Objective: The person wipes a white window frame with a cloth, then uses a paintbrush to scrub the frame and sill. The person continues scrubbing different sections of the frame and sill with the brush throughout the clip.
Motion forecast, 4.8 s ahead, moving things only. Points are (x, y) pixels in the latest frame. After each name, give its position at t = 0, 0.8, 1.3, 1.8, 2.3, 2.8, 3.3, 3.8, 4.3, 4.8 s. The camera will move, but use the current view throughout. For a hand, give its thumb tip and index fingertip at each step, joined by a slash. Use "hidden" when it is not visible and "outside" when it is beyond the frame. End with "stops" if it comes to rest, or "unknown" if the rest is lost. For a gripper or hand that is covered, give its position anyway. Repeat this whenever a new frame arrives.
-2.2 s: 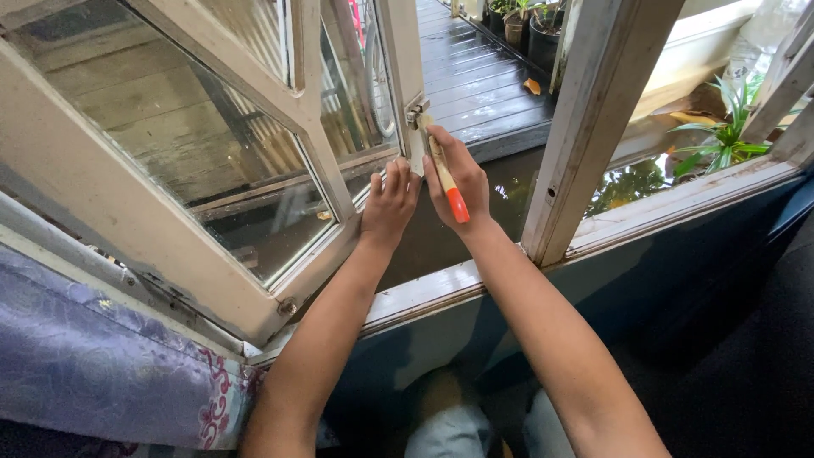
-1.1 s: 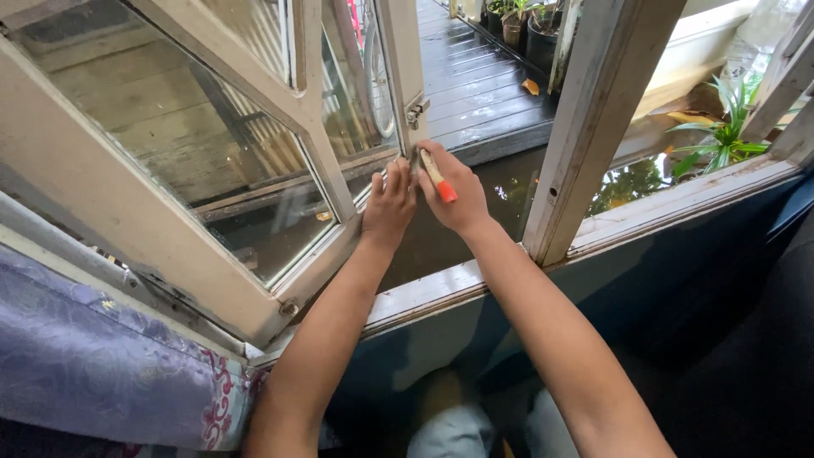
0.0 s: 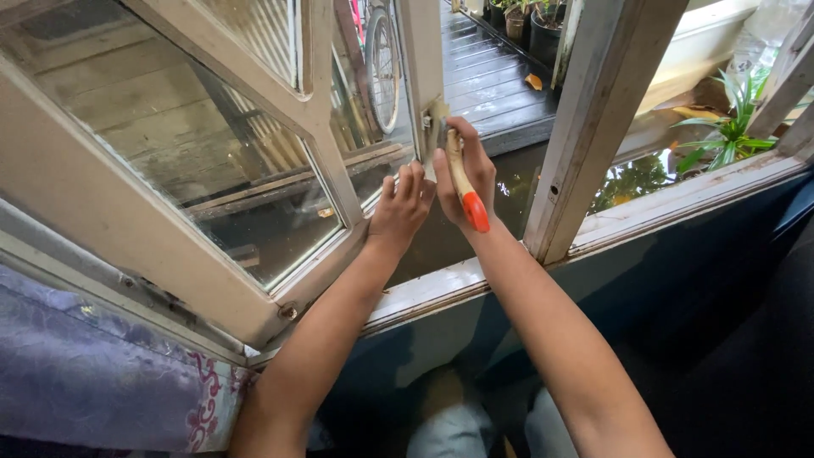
wooden paintbrush with orange-tipped handle: (455, 163) (450, 163) (454, 162) (447, 167) (442, 170) (441, 175) (444, 171) (441, 175) (463, 169) (457, 169)
right hand: (441, 151)/(448, 124) (436, 153)/(440, 124) (439, 149)/(454, 120) (427, 157)/(435, 120) (423, 161)/(431, 126) (422, 167)/(431, 131) (427, 164)/(434, 125) (425, 168)/(431, 128) (444, 146)/(460, 116) (441, 161)/(446, 122)

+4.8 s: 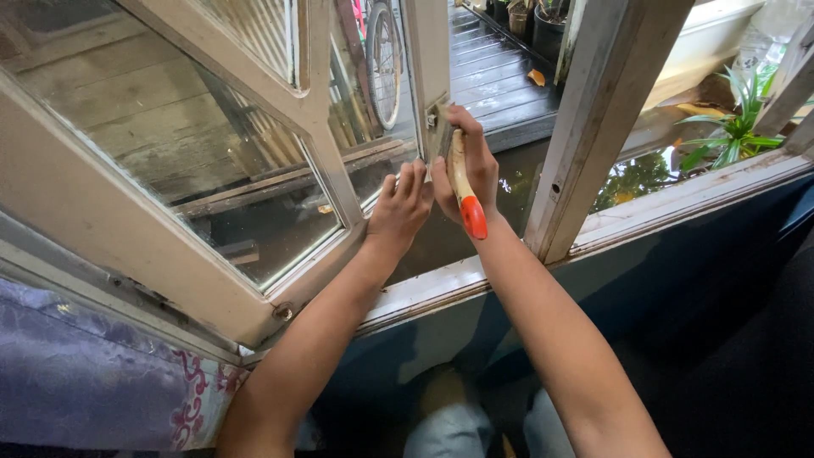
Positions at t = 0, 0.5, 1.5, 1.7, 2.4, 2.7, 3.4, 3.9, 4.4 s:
wooden paintbrush with orange-tipped handle: (458, 165) (450, 161) (445, 167) (447, 171) (471, 163) (450, 155) (424, 169) (422, 180) (419, 183)
white wooden window sash with glass panes: (240, 132) (227, 126) (234, 130) (225, 128) (239, 135) (232, 132) (203, 118) stops
left hand: (415, 188)/(421, 190) (397, 183)/(406, 181) (407, 185)/(418, 173) (399, 181)/(408, 182) (415, 192)/(422, 192) (410, 184)/(415, 182) (414, 221)/(395, 152) (413, 209)/(395, 155) (395, 208)/(391, 181)
right hand: (441, 156)/(446, 116) (439, 163)/(443, 121) (431, 167)/(441, 132) (434, 165)/(444, 129) (446, 136)/(475, 101) (437, 154)/(442, 115) (412, 172)/(411, 147) (395, 174)/(394, 149) (389, 177)/(385, 160)

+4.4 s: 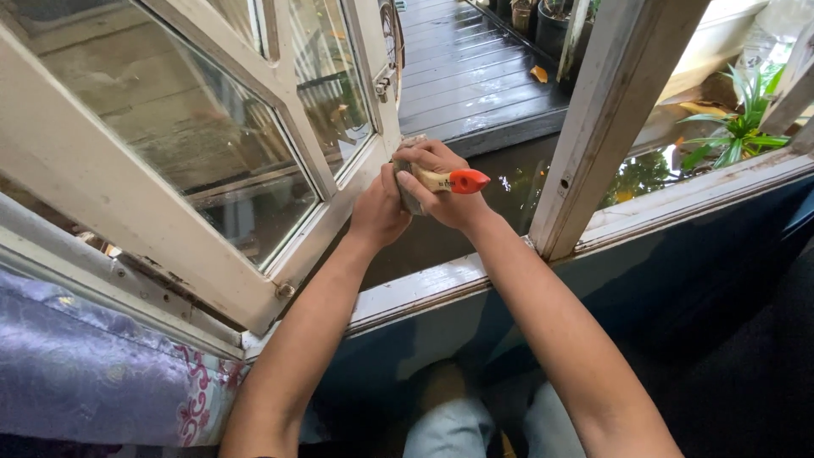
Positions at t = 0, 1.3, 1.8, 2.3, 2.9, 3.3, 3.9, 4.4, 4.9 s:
wooden paintbrush with orange-tipped handle: (429, 179) (443, 177) (441, 176) (437, 167) (446, 158) (444, 138) (423, 117) (408, 130) (440, 102)
white wooden window sash with glass panes: (215, 109) (230, 108) (235, 105) (232, 106) (220, 104) (219, 106) (223, 111) stops
left hand: (402, 205)/(398, 177) (409, 197)/(402, 166) (405, 198)/(396, 190) (402, 191)/(398, 202) (388, 191)/(390, 186) (384, 179)/(389, 165) (377, 176)/(382, 149) (395, 186)/(383, 165) (397, 182)/(385, 168)
right hand: (398, 173)/(394, 156) (412, 160)/(405, 158) (411, 159)/(407, 161) (433, 153)/(436, 152) (475, 128)/(484, 123) (483, 113)/(484, 110) (443, 126)/(451, 122) (425, 153)/(431, 143) (452, 138)/(453, 121)

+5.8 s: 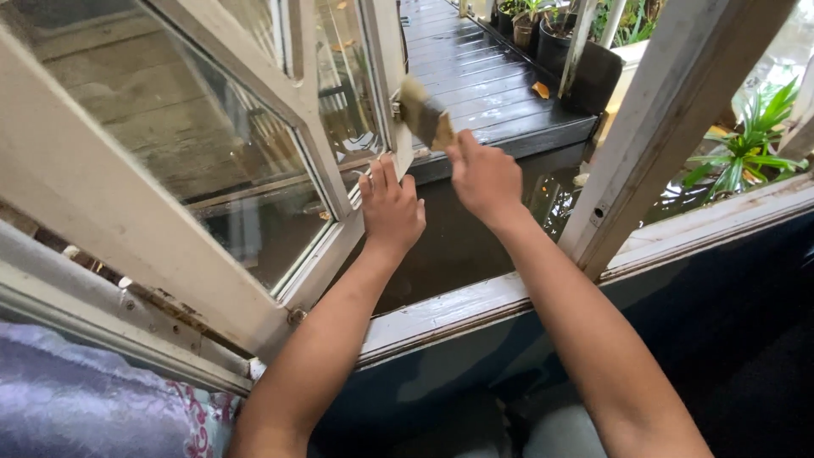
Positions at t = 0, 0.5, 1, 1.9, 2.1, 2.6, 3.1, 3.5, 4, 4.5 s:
wooden paintbrush with orange-tipped handle: (441, 132) (440, 136) (447, 141) (450, 147) (450, 159) (452, 144) (462, 135) (449, 154) stops
white wooden window sash with glass panes: (234, 127) (251, 120) (259, 130) (254, 132) (251, 135) (240, 134) (231, 136) (233, 141) (241, 134) (244, 131)
right hand: (450, 151)/(460, 148) (439, 151)/(454, 150) (438, 156)/(454, 159) (445, 160)/(461, 158) (458, 177)/(465, 173) (447, 159)/(462, 161) (452, 145)/(471, 155) (458, 173)/(467, 171) (445, 169)/(461, 173) (445, 165)/(461, 171)

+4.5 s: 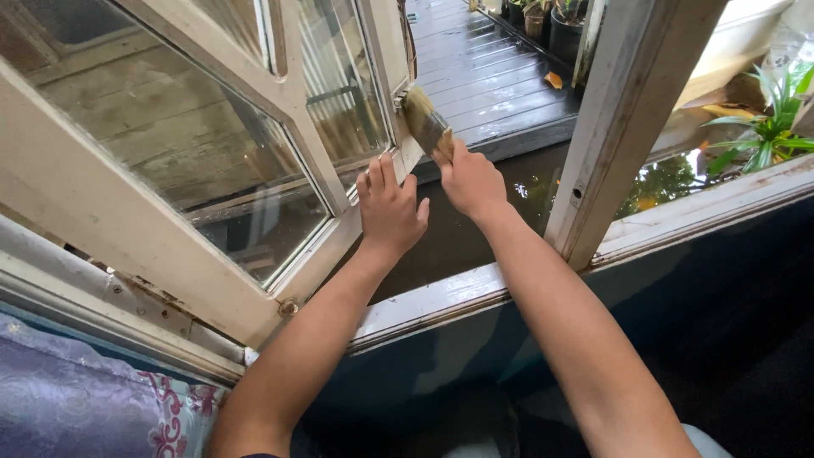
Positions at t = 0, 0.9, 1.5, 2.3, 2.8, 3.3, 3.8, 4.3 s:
wooden paintbrush with orange-tipped handle: (439, 140) (449, 131) (445, 134) (438, 144) (442, 129) (422, 156) (454, 217) (512, 259)
white wooden window sash with glass panes: (223, 123) (231, 123) (222, 120) (218, 120) (226, 121) (253, 125) stops
left hand: (423, 201)/(409, 185) (426, 198)/(409, 184) (425, 198)/(408, 185) (425, 201)/(409, 187) (427, 200)/(412, 186) (423, 185)/(373, 139) (431, 205)/(407, 139) (499, 266)/(522, 235)
right hand: (436, 155)/(454, 162) (452, 151)/(464, 150) (437, 148)/(459, 153) (438, 160)/(458, 167) (437, 140)/(455, 150) (425, 168)/(442, 166) (438, 233)/(446, 232) (604, 335)/(561, 265)

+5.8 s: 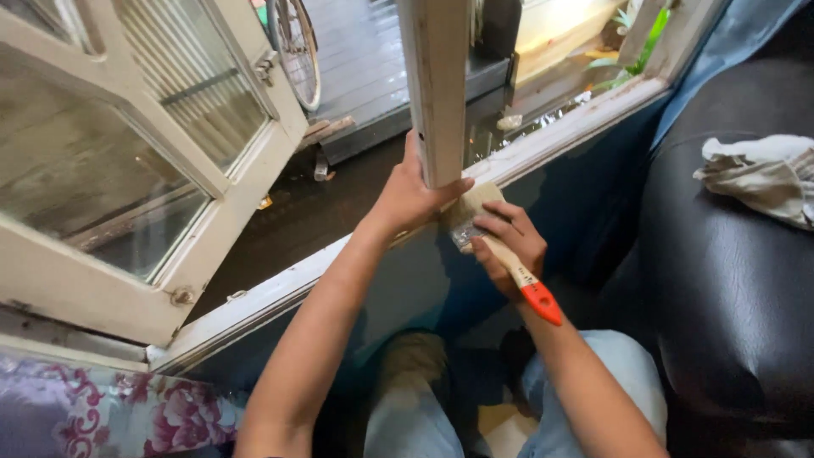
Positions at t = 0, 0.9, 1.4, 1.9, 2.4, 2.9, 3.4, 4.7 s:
wooden paintbrush with orange-tipped handle: (496, 246) (513, 252) (503, 256) (489, 264) (502, 258) (495, 252) (488, 236) (509, 222)
left hand: (476, 187)/(431, 126) (456, 225)/(415, 208) (441, 237)/(414, 204) (429, 240)/(413, 204) (438, 237)/(413, 204) (426, 240)/(413, 209) (423, 239)/(410, 209) (442, 240)/(412, 204)
right hand: (472, 238)/(475, 225) (477, 245)/(490, 231) (467, 255)/(481, 226) (460, 267)/(468, 235) (471, 258)/(488, 228) (456, 257)/(499, 216) (451, 238)/(480, 218) (438, 217)/(511, 197)

